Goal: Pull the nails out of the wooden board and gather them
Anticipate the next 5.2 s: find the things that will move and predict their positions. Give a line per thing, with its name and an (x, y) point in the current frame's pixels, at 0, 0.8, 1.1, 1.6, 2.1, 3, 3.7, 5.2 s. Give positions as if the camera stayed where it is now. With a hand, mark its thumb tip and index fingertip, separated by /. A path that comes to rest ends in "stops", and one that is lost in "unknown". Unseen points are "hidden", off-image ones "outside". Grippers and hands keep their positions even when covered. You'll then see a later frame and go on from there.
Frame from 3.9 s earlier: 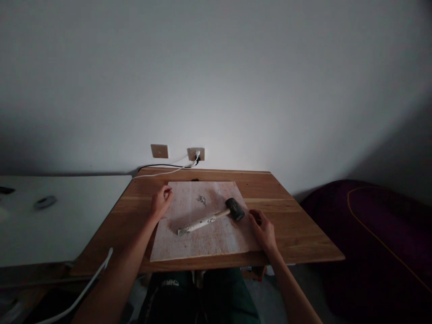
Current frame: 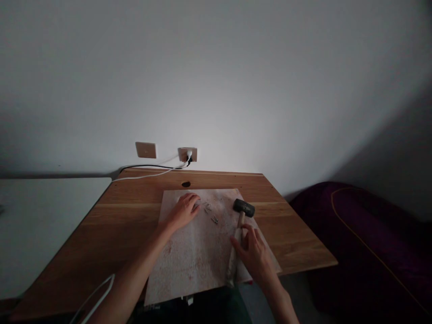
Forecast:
black mallet with pale handle: hidden (242, 231) (242, 232) (242, 232) (242, 229) (250, 225) hidden (272, 230)

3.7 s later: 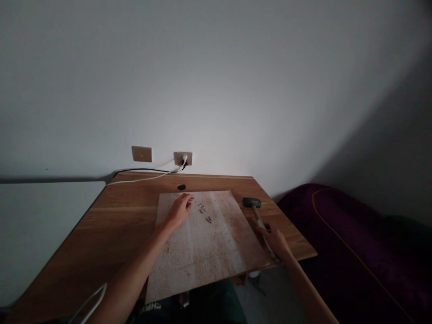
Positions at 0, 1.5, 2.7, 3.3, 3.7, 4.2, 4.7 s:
bunch of small metal nails: (205, 213) (205, 213) (202, 214) (201, 218) (199, 215) (194, 216) (186, 216)
left hand: (189, 205)/(195, 200) (192, 207)/(199, 202) (198, 218)/(203, 212) (199, 217)/(203, 218) (199, 217)/(201, 215) (197, 219)/(198, 207) (189, 219)/(190, 209)

